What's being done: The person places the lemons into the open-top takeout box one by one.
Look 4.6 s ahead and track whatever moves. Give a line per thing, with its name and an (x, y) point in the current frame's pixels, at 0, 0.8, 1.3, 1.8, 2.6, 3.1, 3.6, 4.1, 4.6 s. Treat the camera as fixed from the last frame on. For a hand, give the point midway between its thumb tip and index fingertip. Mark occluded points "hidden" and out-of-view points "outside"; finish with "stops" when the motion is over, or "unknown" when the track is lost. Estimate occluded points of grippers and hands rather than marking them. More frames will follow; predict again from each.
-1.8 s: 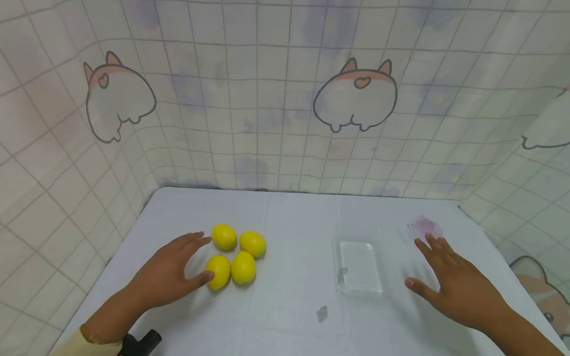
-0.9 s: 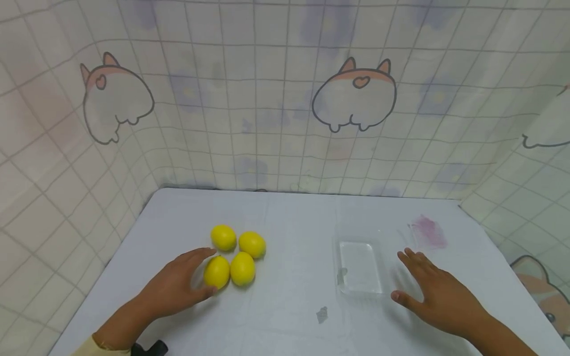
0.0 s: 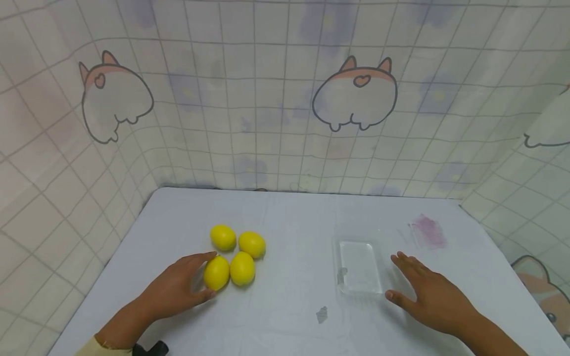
yellow lemon: (216, 273) (216, 273) (216, 273) (211, 265) (230, 253) (248, 250) (262, 252) (275, 254) (286, 257)
left hand: (219, 270) (219, 269) (216, 269) (212, 262) (229, 250) (248, 248) (261, 250) (274, 253) (284, 254)

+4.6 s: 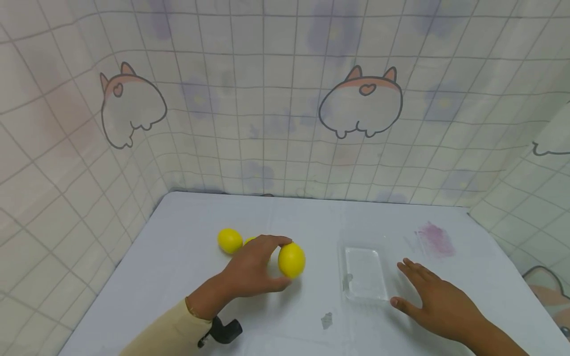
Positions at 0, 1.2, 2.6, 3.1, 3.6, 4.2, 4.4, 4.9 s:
yellow lemon: (291, 260) (314, 264) (342, 270) (351, 272) (361, 274) (368, 275) (370, 275) (376, 276)
left hand: (290, 258) (312, 261) (338, 267) (347, 268) (357, 270) (364, 270) (366, 270) (371, 271)

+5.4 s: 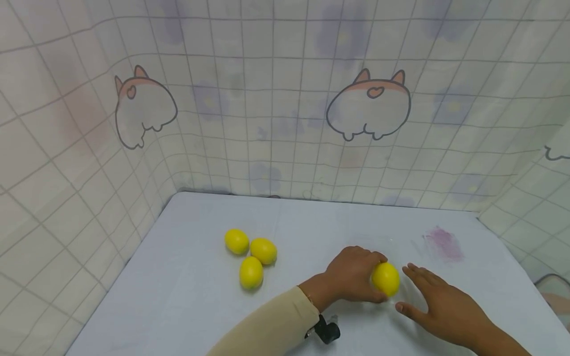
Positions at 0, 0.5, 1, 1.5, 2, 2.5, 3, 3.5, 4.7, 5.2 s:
left hand: (381, 275) (381, 278) (381, 277) (380, 272) (371, 265) (343, 260) (318, 258) (296, 258) (258, 264) (251, 265)

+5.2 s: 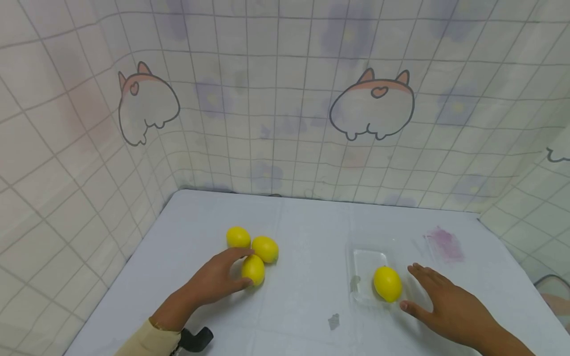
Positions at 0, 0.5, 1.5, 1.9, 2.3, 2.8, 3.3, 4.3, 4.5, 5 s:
yellow lemon: (253, 270) (251, 271) (252, 269) (258, 263) (270, 259) (287, 258) (303, 260) (332, 265) (338, 267) (348, 268)
left hand: (254, 264) (252, 265) (252, 264) (258, 257) (270, 255) (286, 253) (302, 255) (331, 260) (336, 261) (346, 263)

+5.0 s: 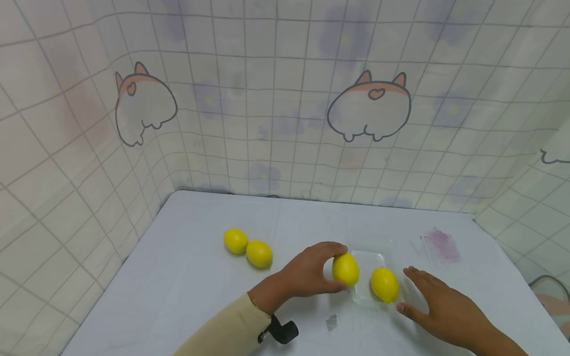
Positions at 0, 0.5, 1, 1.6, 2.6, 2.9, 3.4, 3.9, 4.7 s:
yellow lemon: (346, 269) (356, 270) (363, 273) (366, 279) stops
left hand: (344, 263) (355, 265) (361, 267) (366, 273) (362, 275) (363, 279) (364, 275) (358, 271) (331, 264)

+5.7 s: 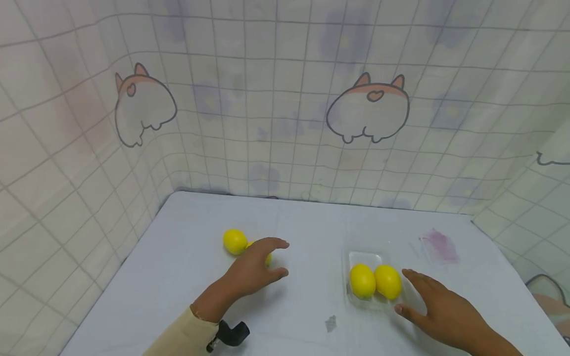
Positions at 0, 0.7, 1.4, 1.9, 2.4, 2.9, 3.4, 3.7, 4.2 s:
yellow lemon: (265, 257) (265, 257) (260, 256) (268, 256) (274, 255) (274, 255) (275, 256) (278, 257) (289, 256)
left hand: (288, 256) (266, 254) (258, 254) (266, 255) (270, 251) (273, 251) (276, 252) (279, 252) (289, 251)

